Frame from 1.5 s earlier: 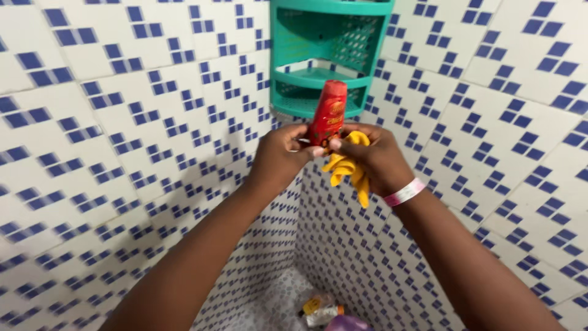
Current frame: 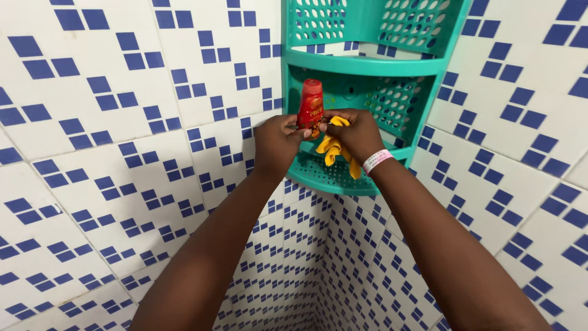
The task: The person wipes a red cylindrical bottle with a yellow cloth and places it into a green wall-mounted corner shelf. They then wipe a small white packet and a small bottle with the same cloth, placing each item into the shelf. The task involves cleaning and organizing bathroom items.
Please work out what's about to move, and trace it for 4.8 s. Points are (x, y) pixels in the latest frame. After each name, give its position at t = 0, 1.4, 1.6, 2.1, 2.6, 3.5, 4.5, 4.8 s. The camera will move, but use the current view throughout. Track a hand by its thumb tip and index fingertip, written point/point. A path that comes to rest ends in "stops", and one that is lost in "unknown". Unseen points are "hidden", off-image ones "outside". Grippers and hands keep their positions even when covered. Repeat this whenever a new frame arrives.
yellow cloth: (336, 148) (327, 139) (328, 140) (327, 140) (327, 141) (328, 141) (340, 130) (350, 140)
left hand: (311, 131)/(303, 118) (303, 125)/(292, 116) (302, 126)/(292, 116) (299, 125)/(292, 119) (299, 131)/(297, 123) (299, 138)/(294, 128) (324, 138)/(313, 115) (335, 139)/(325, 117)
right hand: (321, 127)/(323, 116) (314, 122)/(315, 117) (314, 123)/(314, 118) (314, 124)/(312, 122) (312, 123)/(310, 121) (313, 124)/(313, 118) (332, 113)/(331, 97) (339, 131)/(335, 109)

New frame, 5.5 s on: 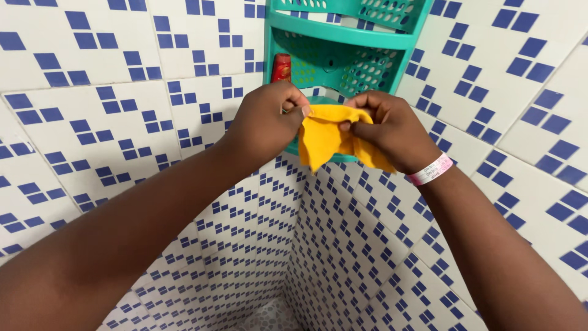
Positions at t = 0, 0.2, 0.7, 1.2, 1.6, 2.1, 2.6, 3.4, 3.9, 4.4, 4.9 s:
yellow cloth: (334, 136) (355, 141) (358, 169) (354, 181) (342, 225) (353, 283) (395, 323) outside outside outside outside
left hand: (306, 113)/(304, 112) (342, 135)/(323, 103) (345, 132)/(341, 130) (346, 129)/(342, 130) (323, 153)/(331, 157) (347, 252)/(355, 217) (363, 293)/(374, 273) outside/(353, 314) outside outside outside
right hand: (345, 126)/(341, 112) (360, 119)/(355, 120) (382, 154)/(378, 143) (394, 170)/(387, 159) (381, 212)/(361, 201) outside/(381, 267) (488, 322)/(444, 296) outside outside outside outside

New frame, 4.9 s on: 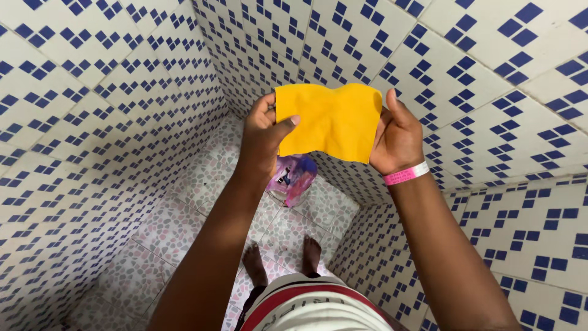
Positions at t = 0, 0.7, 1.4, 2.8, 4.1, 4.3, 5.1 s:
yellow cloth: (328, 120) (329, 122) (328, 156) (333, 184) (352, 175) (355, 167) (362, 154)
small white plastic packet: hidden hidden hidden hidden (325, 164) (332, 161) (346, 146)
left hand: (295, 118)/(287, 94) (307, 120)/(301, 101) (313, 152)/(305, 137) (290, 161)/(283, 150) (331, 175)/(312, 156) (336, 169)/(320, 151) (357, 162)/(344, 135)
right hand: (395, 91)/(355, 92) (381, 96)/(350, 99) (352, 151)/(338, 150) (341, 180)/(332, 179) (362, 172)/(353, 169) (368, 168)/(357, 160) (362, 165)/(367, 132)

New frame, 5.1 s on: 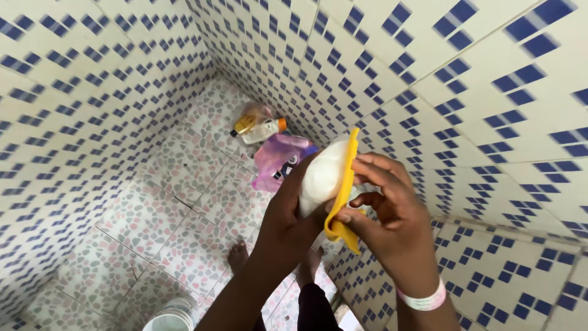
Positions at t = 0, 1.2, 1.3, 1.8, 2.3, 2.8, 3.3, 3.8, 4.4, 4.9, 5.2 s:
yellow cloth: (344, 195) (322, 260) (324, 271) outside outside outside outside hidden outside outside hidden
small white plastic packet: (322, 177) (289, 186) (283, 185) (265, 266) (241, 230) (207, 303) hidden hidden outside hidden hidden
left hand: (335, 205)/(323, 159) (274, 210)/(299, 186) (269, 212)/(305, 190) (224, 316)/(344, 273) (234, 299)/(317, 241) outside unknown
right hand: (341, 211)/(355, 162) (359, 219)/(366, 199) (367, 231)/(376, 210) unknown

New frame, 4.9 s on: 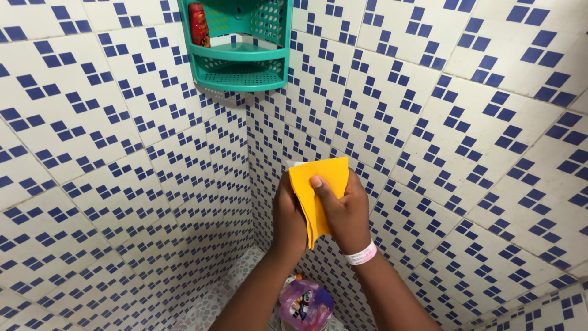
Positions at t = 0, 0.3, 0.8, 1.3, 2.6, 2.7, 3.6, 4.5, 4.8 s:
yellow cloth: (318, 197) (327, 199) (345, 207) (313, 232) (362, 204) (370, 198) (324, 212) (324, 245) (330, 251)
small white plastic packet: (295, 165) (305, 170) (318, 198) (300, 210) (327, 236) (327, 241) (329, 254) (318, 227) (313, 216)
left hand: (304, 183)/(306, 172) (312, 185)/(321, 178) (307, 181)/(314, 177) (271, 203)/(314, 159) (314, 207)/(336, 189) (301, 211)/(328, 188) (314, 216)/(323, 215) (305, 209)/(325, 226) (314, 221)/(320, 232)
right hand: (316, 178)/(324, 177) (335, 178)/(332, 175) (357, 197)/(337, 200) (301, 241)/(311, 196) (370, 196)/(376, 183) (378, 186)/(387, 174) (329, 231)/(328, 184) (326, 220)/(330, 201) (336, 212)/(332, 223)

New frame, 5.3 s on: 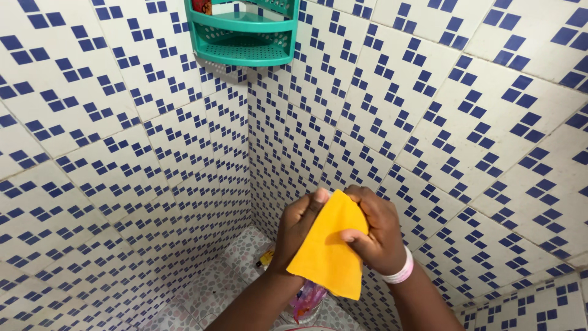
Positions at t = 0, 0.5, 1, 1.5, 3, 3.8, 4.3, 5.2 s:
yellow cloth: (333, 246) (315, 206) (311, 202) (325, 208) (328, 185) (348, 184) (326, 205) (347, 197)
small white plastic packet: (309, 183) (303, 166) (298, 164) (297, 178) (298, 144) (295, 157) (300, 173) (330, 205)
left hand: (317, 192)/(336, 210) (285, 166)/(309, 178) (277, 164)/(305, 171) (320, 175)/(319, 174) (311, 136)/(311, 160) (243, 144)/(265, 150) (258, 165)/(275, 179) (300, 202)/(303, 205)
right hand: (341, 233)/(342, 205) (318, 184)/(325, 170) (312, 182)/(316, 180) (324, 206)/(333, 192) (326, 174)/(318, 173) (363, 179)/(353, 177) (359, 173)/(325, 170) (339, 196)/(331, 187)

